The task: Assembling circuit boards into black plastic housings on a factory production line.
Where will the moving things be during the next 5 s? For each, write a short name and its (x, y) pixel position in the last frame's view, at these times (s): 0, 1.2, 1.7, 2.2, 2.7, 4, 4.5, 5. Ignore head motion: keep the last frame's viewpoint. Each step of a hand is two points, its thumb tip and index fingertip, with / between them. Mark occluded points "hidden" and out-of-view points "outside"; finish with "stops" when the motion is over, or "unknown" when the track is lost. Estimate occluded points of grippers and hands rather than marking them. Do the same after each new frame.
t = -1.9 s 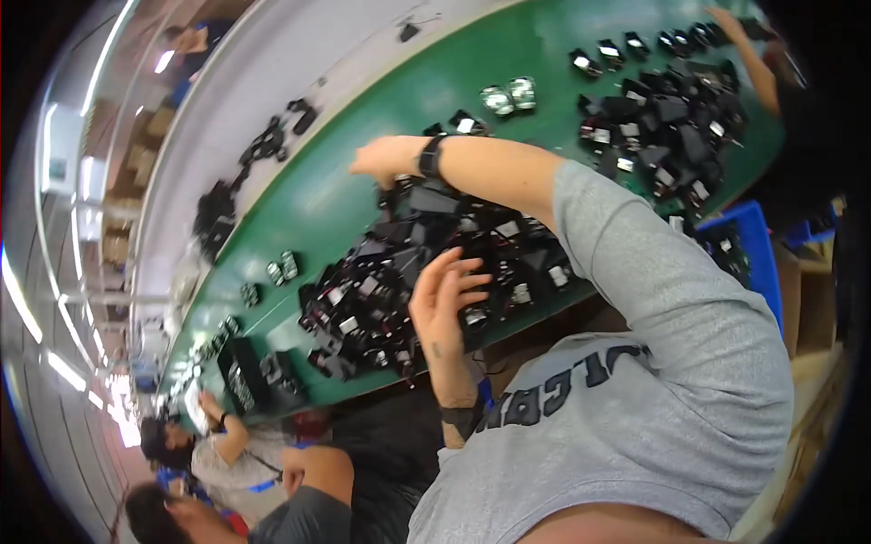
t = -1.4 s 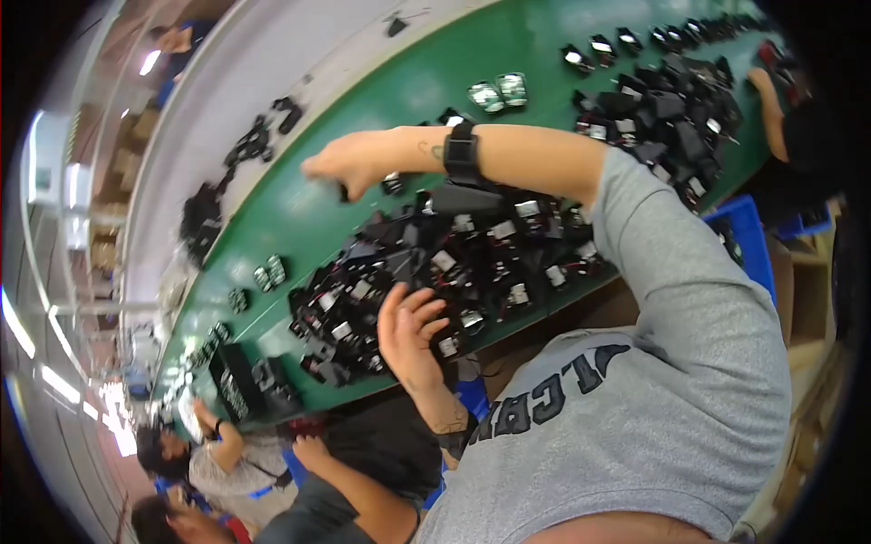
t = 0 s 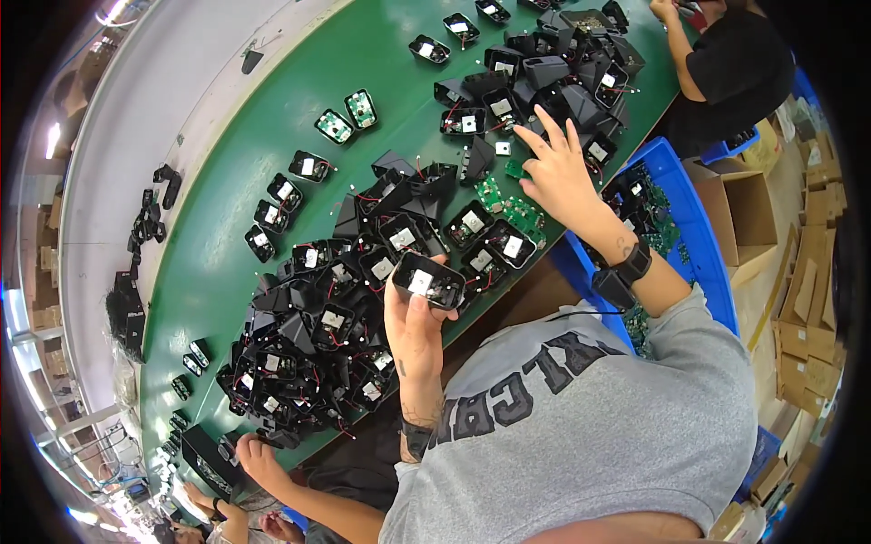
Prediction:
green circuit board: (519, 166) (462, 262) (455, 275) (439, 283) (432, 277) (444, 281) (442, 284) (430, 287)
left hand: (416, 292)/(409, 257) (443, 288)/(402, 258) (445, 288)/(407, 256) (440, 295)/(423, 246) (440, 291)/(425, 246) (450, 287)/(416, 263) (448, 291)/(416, 266) (434, 288)/(422, 258)
right hand: (526, 180)/(532, 174) (474, 259)/(461, 249) (469, 271)/(455, 259) (464, 283)/(445, 265) (466, 313)/(453, 306) (459, 277)/(469, 269) (457, 285)/(455, 275) (473, 302)/(458, 301)

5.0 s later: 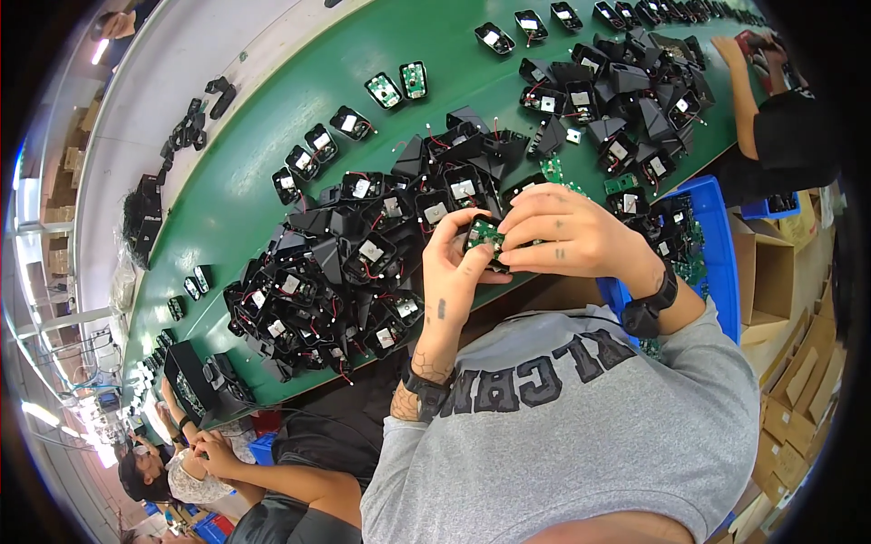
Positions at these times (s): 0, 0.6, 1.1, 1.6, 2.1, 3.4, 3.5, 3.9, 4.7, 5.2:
black plastic housing: (483, 241) (464, 230) (474, 232) (460, 227) (459, 231) (455, 236) (458, 239) (468, 248) (450, 220) (413, 110)
green circuit board: (486, 239) (482, 223) (474, 230) (473, 224) hidden (454, 234) (458, 237) (467, 246) (450, 221) (412, 108)
left hand: (487, 243)/(482, 212) (485, 231)/(459, 199) (479, 233)/(463, 201) (478, 228)/(462, 200) (474, 230)/(446, 200) (460, 232)/(443, 201) (464, 232)/(448, 203) (468, 236)/(465, 211) (441, 218)/(426, 187) (387, 234)/(369, 197)
right hand: (525, 265)/(514, 257) (505, 233)/(505, 218) (508, 241)/(506, 228) (506, 243)/(507, 230) (486, 228)/(488, 228) (488, 244)/(493, 236) (490, 246)/(496, 237) (495, 252)/(497, 239) (509, 245)/(481, 187) (432, 132)/(412, 88)

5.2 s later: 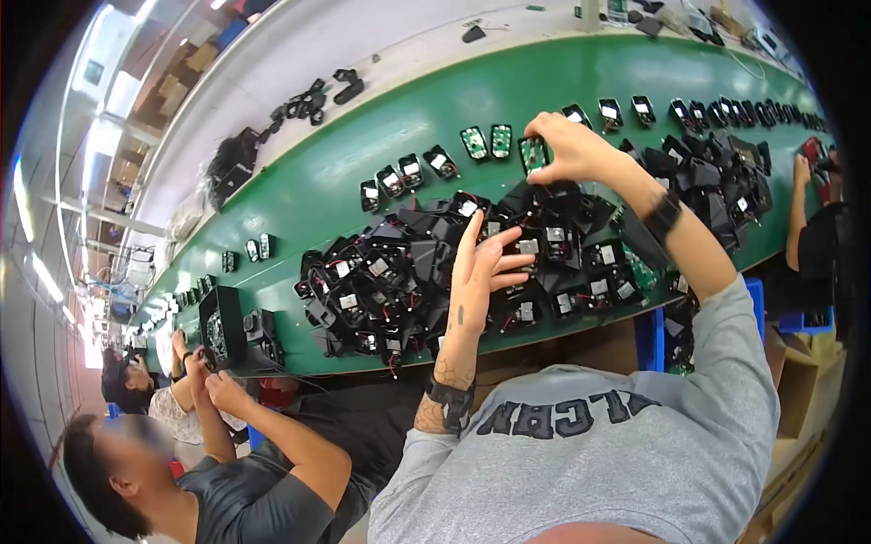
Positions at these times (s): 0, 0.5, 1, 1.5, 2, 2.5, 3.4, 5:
black plastic housing: (533, 155) (544, 147) (555, 138) stops
green circuit board: (533, 154) (545, 145) (556, 137) stops
black plastic housing: (440, 163) (440, 163) (462, 164) (503, 236) (553, 299) (547, 303) (583, 281) (593, 304)
green circuit board: hidden hidden hidden hidden (642, 275) (648, 284) (634, 291) (611, 304)
left hand: (492, 245)/(480, 214) (431, 327)/(446, 300) (453, 300)/(469, 279) (474, 260)/(494, 227) (553, 302)/(547, 271) (543, 302)/(541, 276) (581, 286)/(569, 246) (600, 306)/(598, 265)
right hand: (542, 179)/(534, 138) (485, 160)/(456, 120) (452, 149)/(454, 147) (536, 236)/(529, 229) (646, 294)/(647, 265) (650, 309)/(645, 268) (652, 330)/(621, 246) (626, 342)/(609, 265)

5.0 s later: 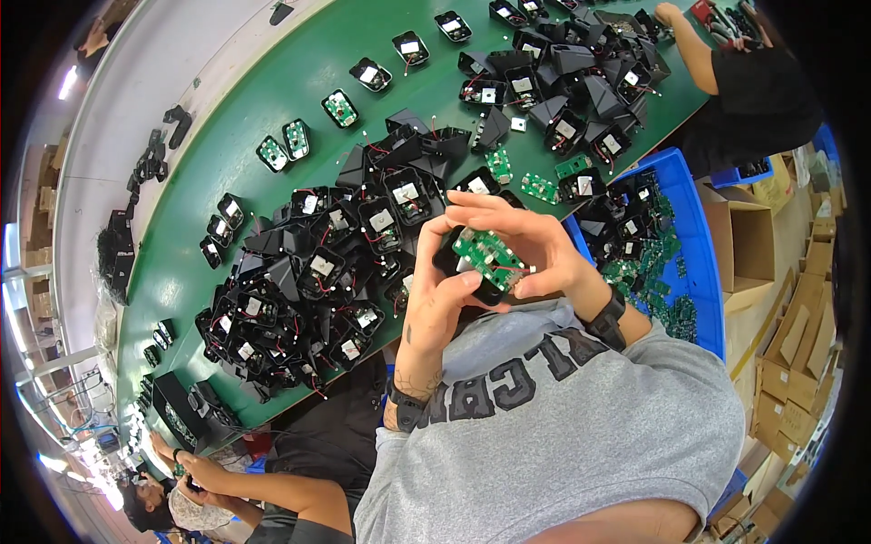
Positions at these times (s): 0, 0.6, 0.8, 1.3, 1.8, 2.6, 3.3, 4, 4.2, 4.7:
black plastic housing: (470, 264) (456, 235) (448, 235) (433, 237) (437, 237) (428, 248) (431, 247) (447, 241) (448, 244) (458, 238)
green circuit board: (489, 260) (455, 229) (444, 228) (431, 228) (442, 225) (449, 237) (452, 240) (450, 242) (445, 245) (461, 238)
left hand: (475, 269)/(462, 214) (459, 238)/(433, 211) (450, 235)/(421, 210) (434, 240)/(410, 214) (441, 240)/(425, 215) (448, 252)/(438, 221) (445, 268)/(416, 216) (437, 250)/(416, 193) (437, 263)/(423, 198) (454, 259)/(424, 205)
right hand: (523, 299)/(468, 217) (480, 230)/(475, 216) (476, 225)/(472, 206) (456, 233)/(450, 217) (453, 242)/(456, 230) (453, 245)/(464, 234) (481, 273)/(468, 236) (470, 270)/(442, 244) (471, 267)/(438, 248) (487, 270)/(455, 245)

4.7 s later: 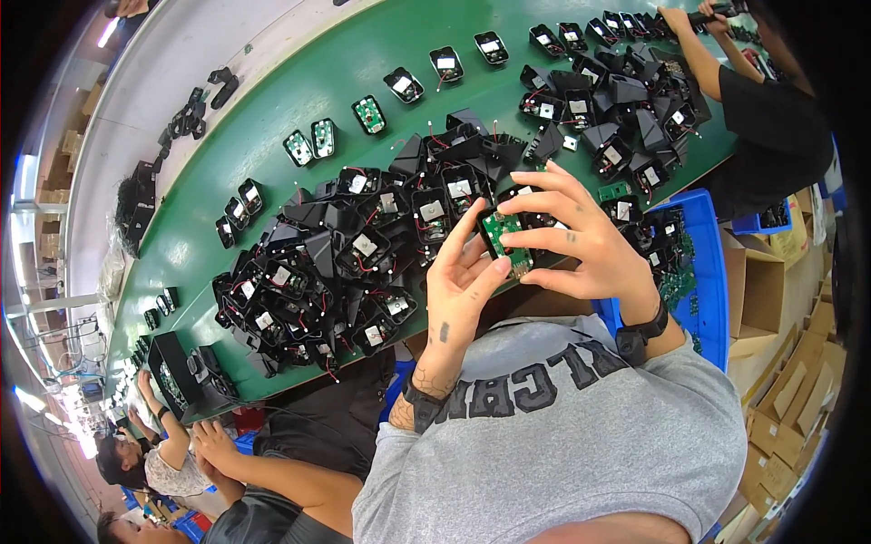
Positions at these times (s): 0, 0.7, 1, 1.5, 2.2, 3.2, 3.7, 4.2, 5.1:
black plastic housing: (502, 241) (499, 239) (493, 233) (477, 221) (457, 216) (317, 149) stops
green circuit board: (506, 241) (501, 239) (494, 233) (477, 221) (457, 215) (316, 148) stops
black plastic housing: (250, 196) (250, 196) (250, 196) (250, 196) (250, 196) (250, 196) (260, 190) (395, 312) (493, 249)
left hand: (504, 259)/(479, 203) (502, 261)/(475, 202) (502, 255)/(471, 193) (485, 246)/(442, 191) (467, 237)/(425, 189) (326, 314)/(329, 289) (318, 324)/(322, 301) (411, 303)/(396, 268) (503, 266)/(483, 215)
right hand: (532, 274)/(510, 244) (509, 242)/(486, 196) (500, 233)/(485, 194) (482, 218)/(470, 180) (462, 215)/(444, 183) (278, 145)/(269, 134) (260, 197)/(242, 189) (445, 333)/(430, 313) (595, 220)/(569, 201)

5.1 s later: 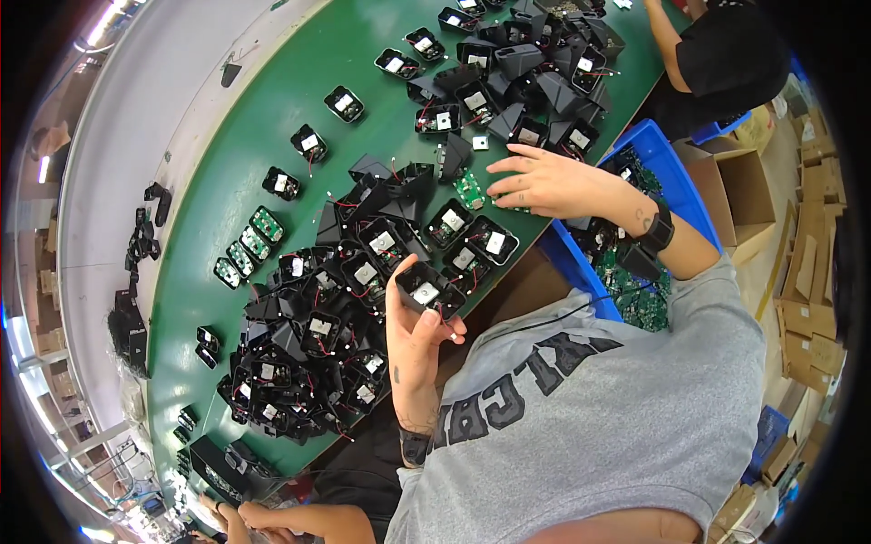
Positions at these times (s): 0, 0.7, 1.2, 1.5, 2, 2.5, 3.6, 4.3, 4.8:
black plastic housing: (429, 291) (395, 283) (414, 279) (427, 291) (420, 284) (416, 283) (421, 301) (418, 293) (415, 303)
green circuit board: (514, 203) (455, 286) (441, 271) (425, 294) (413, 289) (408, 288) (429, 297) (418, 285) (417, 293)
left hand: (438, 310)/(412, 258) (436, 281)/(359, 261) (453, 291)/(382, 252) (437, 288)/(407, 264) (417, 287)/(383, 259) (419, 291)/(388, 269) (446, 290)/(434, 275) (435, 293)/(406, 273) (436, 295)/(407, 281)
right hand: (534, 206)/(499, 200) (475, 320)/(473, 264) (471, 304)/(458, 256) (478, 302)/(443, 291) (454, 277)/(443, 262) (448, 280)/(432, 272) (458, 285)/(463, 257) (451, 282)/(447, 272) (441, 288)/(436, 279)

